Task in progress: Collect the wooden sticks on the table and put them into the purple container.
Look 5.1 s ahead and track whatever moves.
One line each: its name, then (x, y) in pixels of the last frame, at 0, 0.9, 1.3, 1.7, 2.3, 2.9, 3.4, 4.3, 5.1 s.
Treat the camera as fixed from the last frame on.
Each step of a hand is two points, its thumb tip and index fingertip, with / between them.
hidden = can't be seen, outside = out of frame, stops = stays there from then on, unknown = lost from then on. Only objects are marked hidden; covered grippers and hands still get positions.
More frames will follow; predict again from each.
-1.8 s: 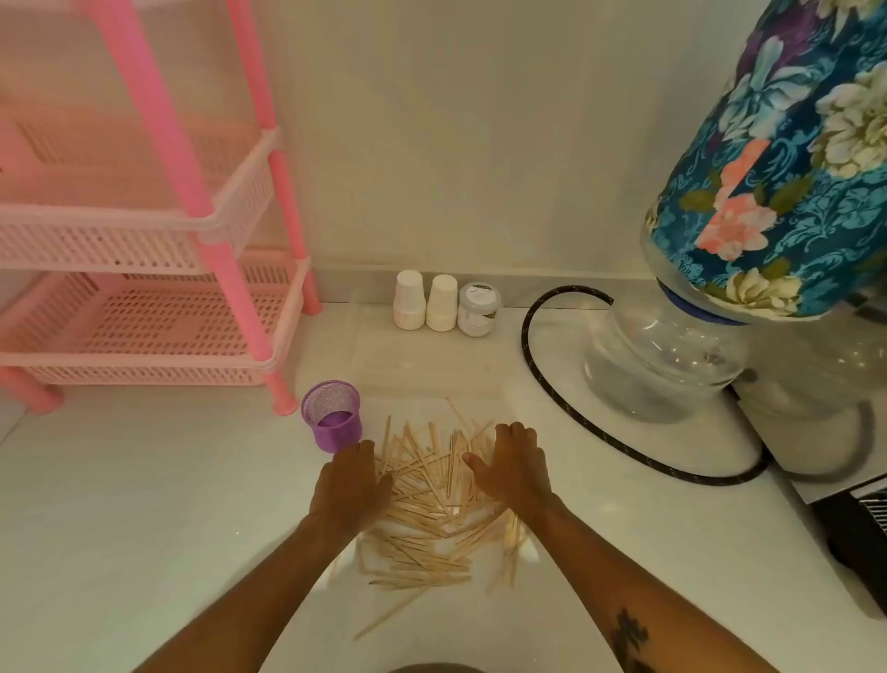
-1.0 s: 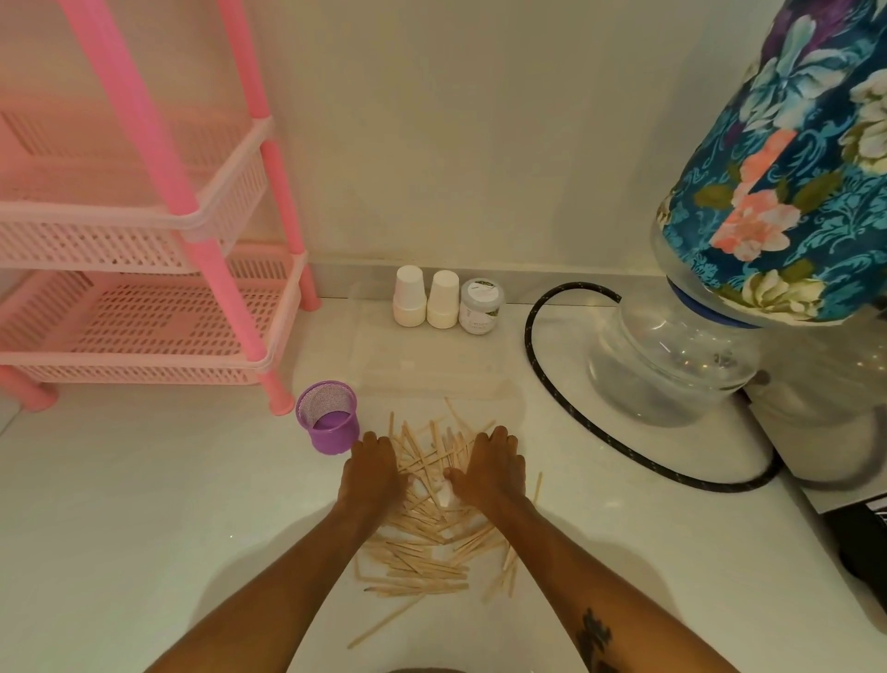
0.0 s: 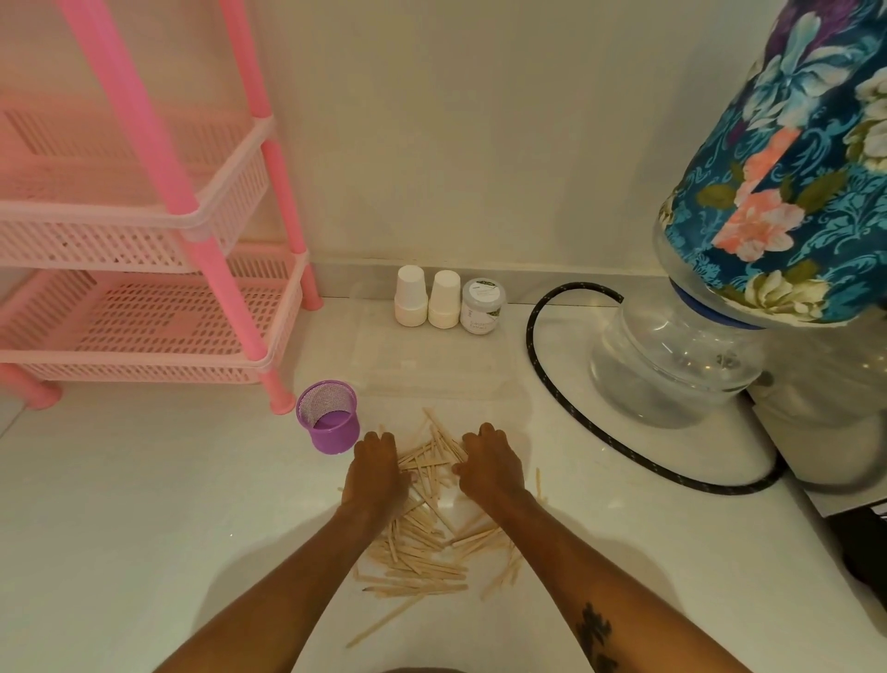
bunch of wooden sticks: (431, 458) (432, 449) (439, 444) (443, 435) (444, 428) (448, 414) (424, 412) (429, 405) (399, 427)
left hand: (409, 469)/(394, 445) (385, 468)/(392, 467) (423, 453)/(419, 444) (439, 446)/(436, 434) (439, 432)/(445, 444) (385, 421)/(410, 426) (385, 421)/(420, 411) (374, 402)/(433, 403) (381, 368)/(428, 399)
right hand: (456, 462)/(465, 445) (483, 465)/(477, 466) (454, 439)/(456, 438) (446, 427)/(445, 424) (439, 417)/(436, 421) (455, 396)/(447, 392) (426, 399)/(414, 392) (426, 403)/(407, 403) (401, 429)/(396, 441)

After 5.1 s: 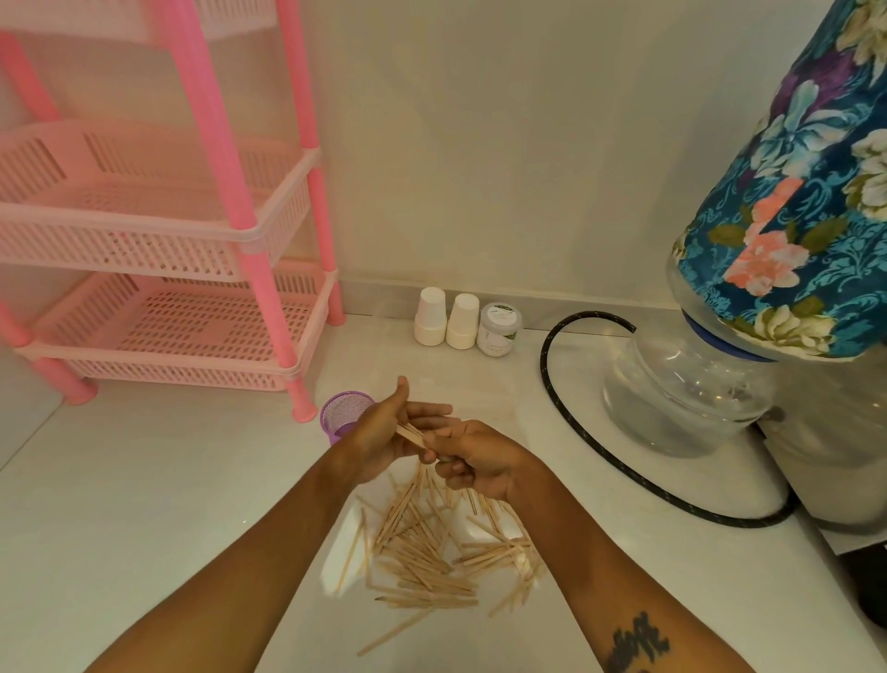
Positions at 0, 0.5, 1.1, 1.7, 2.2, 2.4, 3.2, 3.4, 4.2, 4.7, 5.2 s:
bunch of wooden sticks: (419, 438) (422, 454) (404, 447) (366, 400) (362, 413) (354, 423) stops
left hand: (405, 380)/(448, 414) (430, 407)/(434, 469) (396, 406)/(399, 442) (340, 367)/(359, 394) (363, 431)/(335, 394) (364, 446)/(337, 396) (352, 461)/(312, 412) (342, 469)/(314, 443) (424, 471)/(409, 471) (434, 445)/(447, 477) (415, 467)/(427, 446)
right hand: (423, 439)/(417, 451) (415, 451)/(416, 466) (384, 435)/(389, 443) (382, 392)/(384, 390) (369, 391)/(369, 393) (362, 397)/(358, 402) (366, 401)/(364, 397) (416, 412)/(417, 410) (464, 465)/(473, 466) (439, 481)/(459, 466) (451, 484)/(451, 466)

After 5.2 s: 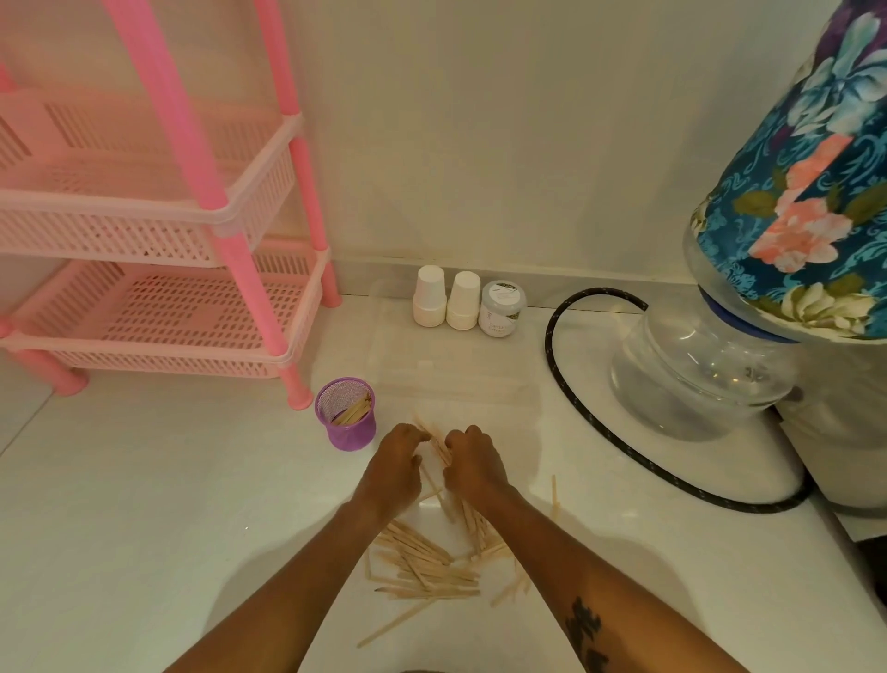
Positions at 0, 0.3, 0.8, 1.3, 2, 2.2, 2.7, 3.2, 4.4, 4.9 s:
bunch of wooden sticks: (438, 458) (436, 462) (437, 475) (442, 482) (437, 483) (437, 483) (443, 460) (484, 426) (464, 412) (482, 410)
left hand: (414, 456)/(426, 434) (422, 474)/(435, 439) (412, 478)/(421, 466) (410, 473)/(418, 460) (410, 486)/(419, 469) (407, 487)/(418, 471) (381, 460)/(394, 451) (405, 439)/(405, 450) (446, 427)/(442, 440) (456, 430)/(460, 427)
right hand: (451, 472)/(451, 454) (453, 474)/(444, 458) (451, 486)/(446, 469) (465, 495)/(465, 470) (477, 482)/(466, 478) (477, 484)/(467, 480) (503, 463)/(496, 461) (492, 446)/(492, 459) (458, 422)/(443, 418) (464, 421)/(452, 415)

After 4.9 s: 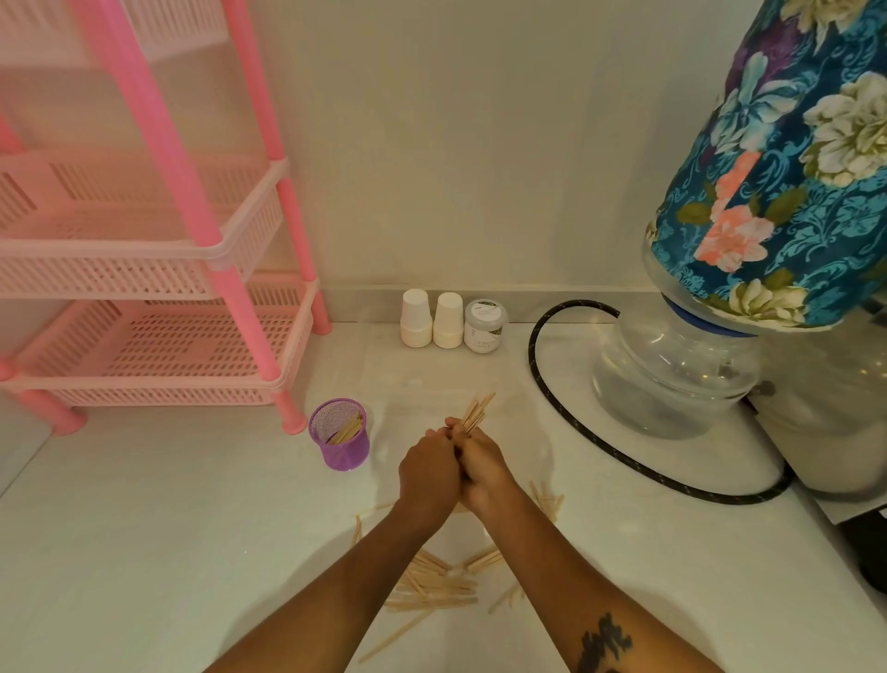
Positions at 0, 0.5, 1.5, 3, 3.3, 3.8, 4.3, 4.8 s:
bunch of wooden sticks: (468, 420) (481, 422) (440, 417) (420, 445) (415, 448) (423, 459) (431, 453) (434, 448)
left hand: (444, 441)/(449, 438) (400, 427)/(413, 425) (391, 428)/(441, 422) (412, 380)/(457, 427) (401, 385)/(425, 430) (371, 389)/(379, 424) (380, 386)/(393, 423) (413, 391)/(434, 383)
right hand: (452, 432)/(440, 427) (484, 412)/(479, 404) (430, 418)/(414, 431) (414, 453)/(415, 469) (415, 450)/(414, 471) (424, 435)/(406, 466) (446, 429)/(430, 454) (444, 424)/(427, 444)

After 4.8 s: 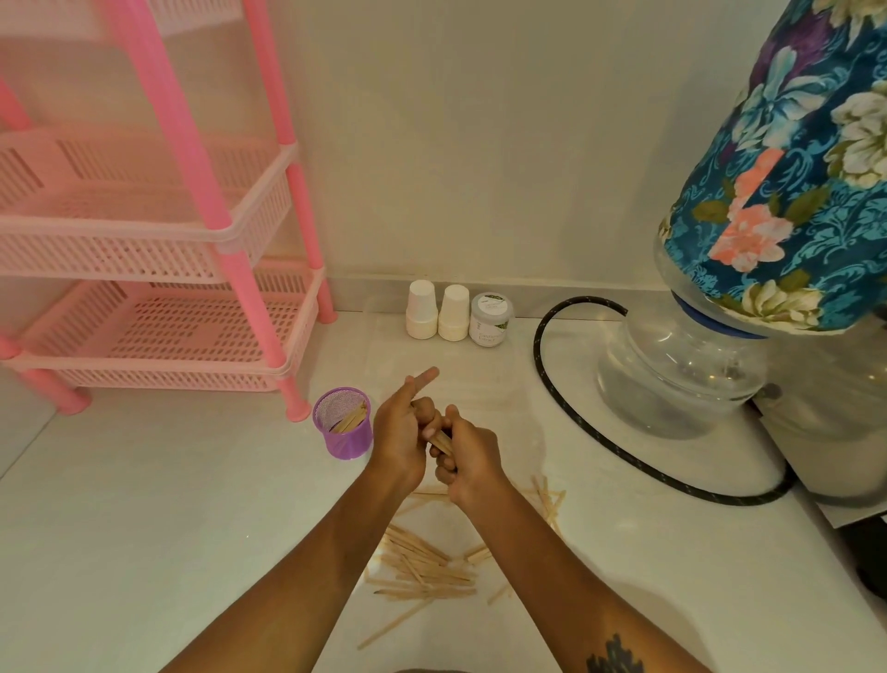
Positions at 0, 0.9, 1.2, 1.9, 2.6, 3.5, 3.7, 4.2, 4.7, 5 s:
bunch of wooden sticks: (438, 440) (428, 439) (429, 440) (439, 440) (442, 429) (402, 443) (393, 431) (340, 409) (341, 418) (347, 413)
left hand: (419, 382)/(440, 374) (426, 412)/(435, 391) (415, 387)/(456, 403) (435, 402)/(462, 408) (417, 430)/(437, 406) (376, 442)/(402, 430) (354, 452)/(378, 459) (341, 494)/(360, 493) (331, 496)/(346, 493) (336, 486)/(350, 487)
right hand: (449, 416)/(432, 436) (433, 404)/(436, 435) (431, 394)/(429, 428) (482, 366)/(432, 396) (447, 384)/(443, 396) (411, 428)/(412, 426) (411, 409)/(413, 406) (350, 383)/(345, 385) (336, 394)/(340, 389) (350, 384)/(354, 376)

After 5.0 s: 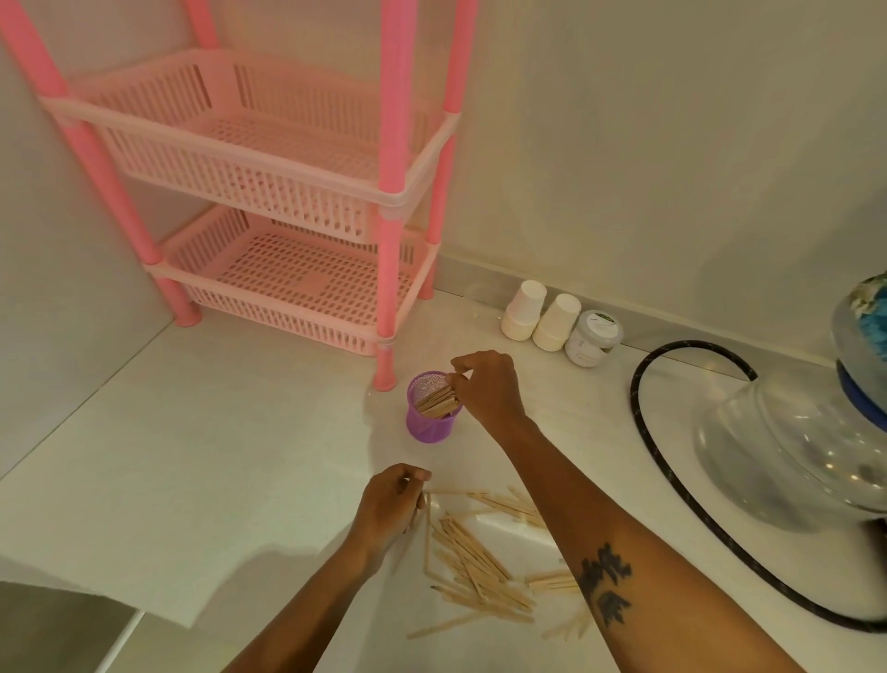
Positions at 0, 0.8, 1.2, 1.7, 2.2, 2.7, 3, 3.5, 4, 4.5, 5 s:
bunch of wooden sticks: (480, 569) (493, 573) (504, 579) (514, 542) (505, 524) (505, 522) (505, 527) (503, 524) (508, 497) (509, 449) (529, 467)
left hand: (418, 471)/(430, 476) (461, 633)/(493, 498) (482, 636)/(508, 501) (487, 561)/(505, 493) (485, 530)/(489, 512) (479, 524)/(485, 507) (478, 531)/(486, 513) (464, 574)/(481, 551) (463, 502)/(471, 504) (517, 457)/(520, 453) (536, 461)/(541, 456)
right hand: (452, 374)/(457, 366) (527, 541)/(521, 496) (584, 663)/(528, 515) (557, 580)/(525, 515) (562, 534)/(546, 524) (560, 527)/(550, 511) (562, 527)/(550, 511) (569, 534)/(550, 518) (603, 519)/(587, 511) (573, 461)/(577, 465) (543, 463)/(547, 458)

